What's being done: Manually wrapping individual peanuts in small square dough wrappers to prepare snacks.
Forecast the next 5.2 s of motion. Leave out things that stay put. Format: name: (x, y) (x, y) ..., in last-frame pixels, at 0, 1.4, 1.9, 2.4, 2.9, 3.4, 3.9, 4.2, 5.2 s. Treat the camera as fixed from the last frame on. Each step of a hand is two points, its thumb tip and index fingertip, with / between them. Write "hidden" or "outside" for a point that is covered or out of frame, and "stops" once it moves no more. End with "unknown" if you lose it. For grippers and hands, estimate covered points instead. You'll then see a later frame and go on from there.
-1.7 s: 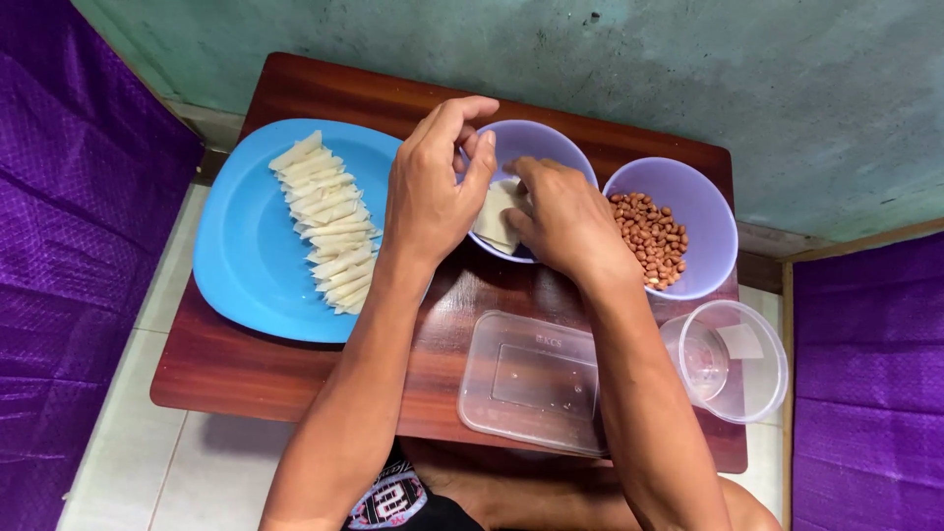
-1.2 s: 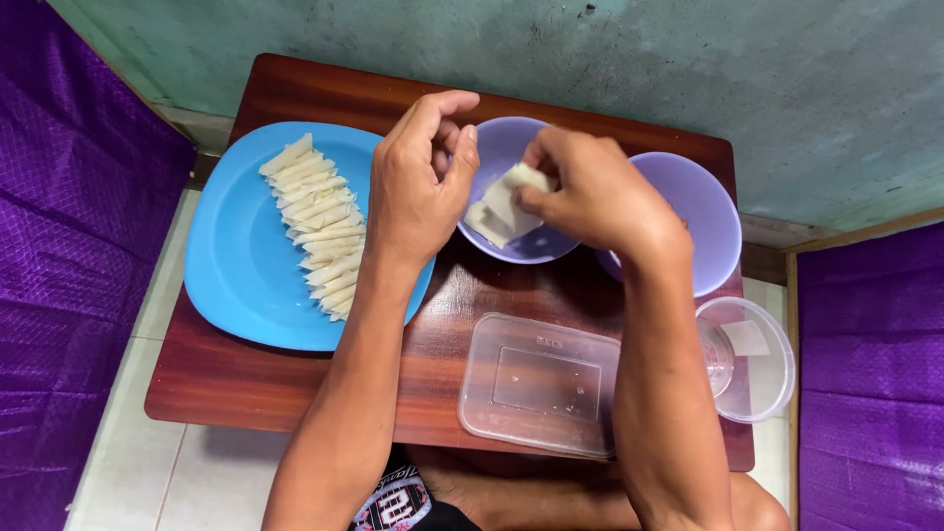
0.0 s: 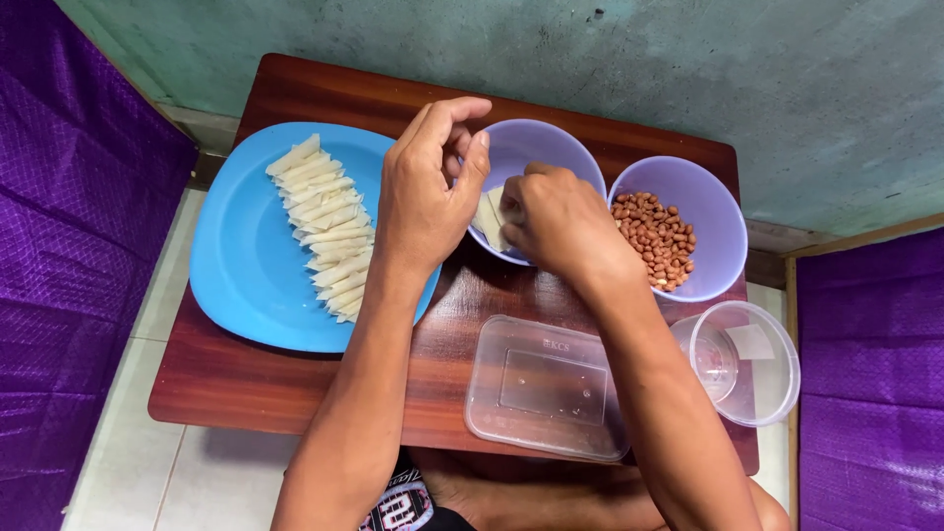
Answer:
small square dough wrapper: (500, 204) (516, 202) (537, 181) (478, 149) (526, 222) (603, 289) (636, 380) (589, 395) (591, 408)
small square dough wrapper: hidden hidden (539, 177) (551, 164) (535, 175) (520, 185) (505, 196) stops
left hand: (485, 143)/(487, 110) (514, 176)/(516, 160) (524, 194)/(513, 138) (481, 160)/(519, 114) (512, 224)/(566, 175) (607, 299)/(625, 224) (553, 368)/(567, 330) (547, 374)/(562, 352) (548, 368)/(562, 357)
right hand: (518, 231)/(518, 213) (530, 208)/(531, 204) (564, 184)/(562, 147) (584, 177)/(575, 151) (567, 204)/(550, 171) (627, 305)/(646, 241) (641, 403)/(671, 374) (608, 417)/(615, 397) (605, 417)/(603, 418)

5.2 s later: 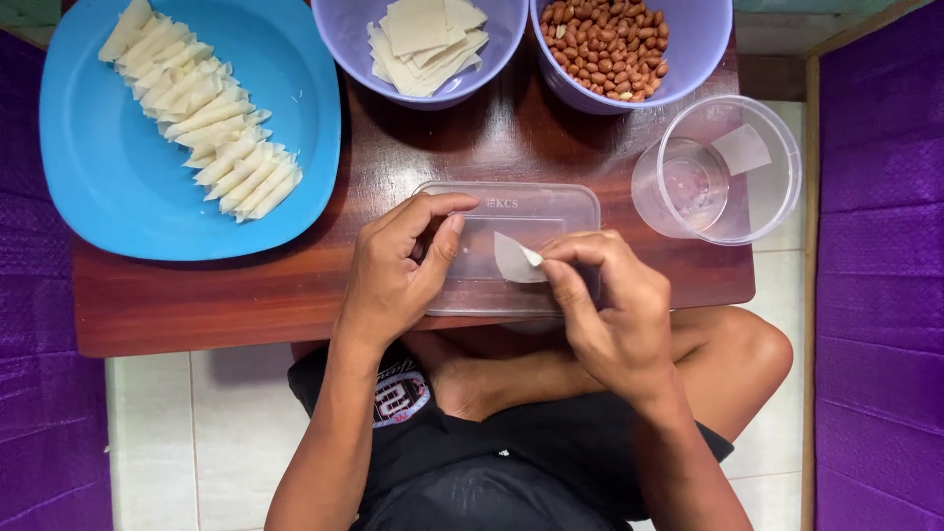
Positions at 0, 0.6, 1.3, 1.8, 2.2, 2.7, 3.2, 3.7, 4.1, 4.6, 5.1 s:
left hand: (463, 220)/(481, 203) (469, 226)/(487, 208) (478, 242)/(484, 212) (578, 14)/outside (577, 12)/outside outside outside stops
right hand: (547, 266)/(545, 268) (513, 263)/(511, 245) (600, 256)/(600, 215) (590, 65)/outside outside (602, 68)/(607, 5) outside outside (656, 9)/(655, 14) (662, 15)/(651, 15) (645, 22)/(647, 28)

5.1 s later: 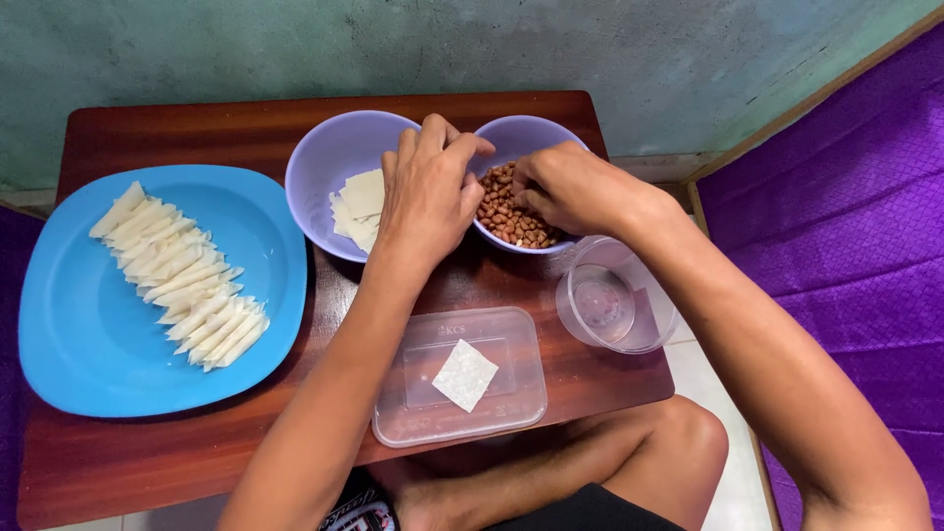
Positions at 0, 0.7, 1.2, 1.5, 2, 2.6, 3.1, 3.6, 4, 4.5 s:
reddish-brown peanut: hidden hidden hidden hidden hidden hidden (533, 235) (473, 403) (457, 398) hidden
left hand: (467, 180)/(482, 157) (473, 181)/(487, 160) (477, 177)/(484, 163) (482, 180)/(489, 166) (481, 183)/(488, 171) (484, 186)/(489, 173) (487, 190)/(498, 171) (443, 407)/(444, 398) (443, 400)/(445, 389) (444, 402)/(448, 389)
right hand: (524, 200)/(527, 202) (528, 192)/(526, 200) (538, 200)/(541, 199) (520, 189)/(529, 188) (525, 191)/(537, 185) (544, 183)/(541, 188) (548, 240)/(536, 226) (483, 410)/(475, 401) (468, 401)/(458, 392) (461, 410)/(458, 400)

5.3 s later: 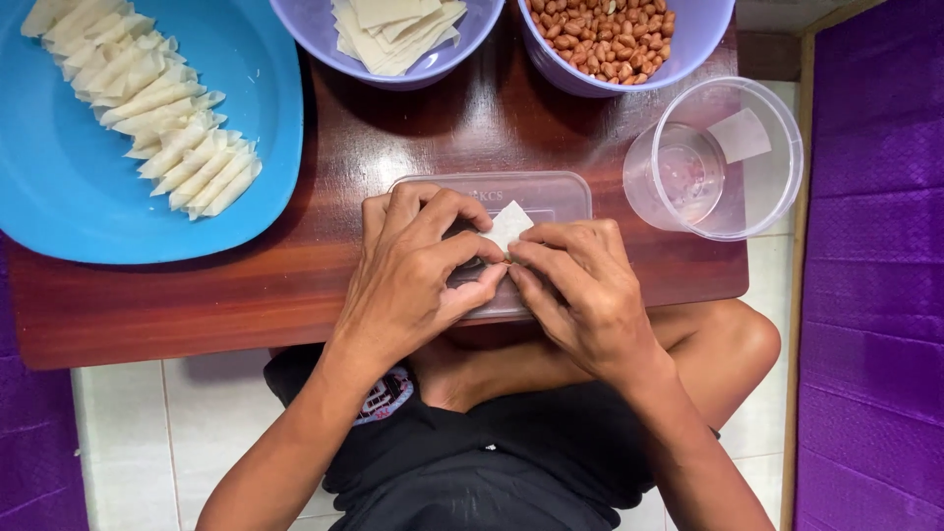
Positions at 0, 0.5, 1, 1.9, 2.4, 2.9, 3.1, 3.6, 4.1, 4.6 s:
small square dough wrapper: (509, 233) (511, 238) (510, 232) (508, 235) (507, 233) (506, 234) (507, 234) (506, 216) (546, 205) (522, 250)
left hand: (498, 272)/(489, 264) (488, 272)/(500, 239) (498, 268)/(496, 252) (502, 267)/(495, 254) (500, 263)/(493, 247) (498, 257)/(492, 244) (500, 261)/(494, 238) (479, 231)/(479, 204) (493, 235)/(500, 203) (526, 264)/(533, 247)
right hand: (518, 270)/(514, 250) (515, 276)/(515, 261) (519, 263)/(515, 245) (520, 257)/(514, 245) (518, 260)/(513, 245) (519, 253)/(513, 239) (521, 256)/(514, 238) (512, 236)/(512, 189) (553, 222)/(515, 222) (530, 254)/(504, 280)

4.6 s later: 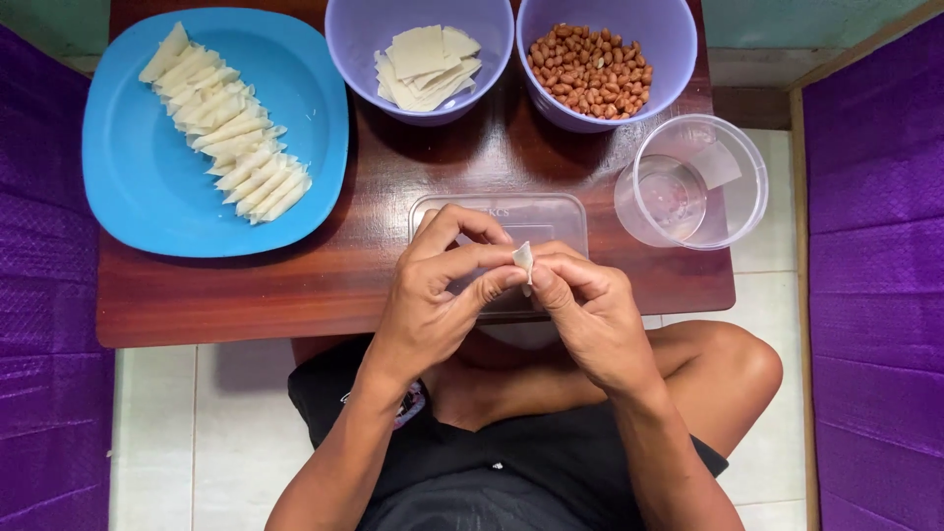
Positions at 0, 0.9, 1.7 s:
small square dough wrapper: (525, 265) (522, 258) (626, 215)
left hand: (527, 270)/(532, 258) (526, 270)/(521, 259) (629, 227)/(622, 228)
right hand: (531, 269)/(511, 293) (534, 260)/(527, 254) (649, 254)/(647, 214)

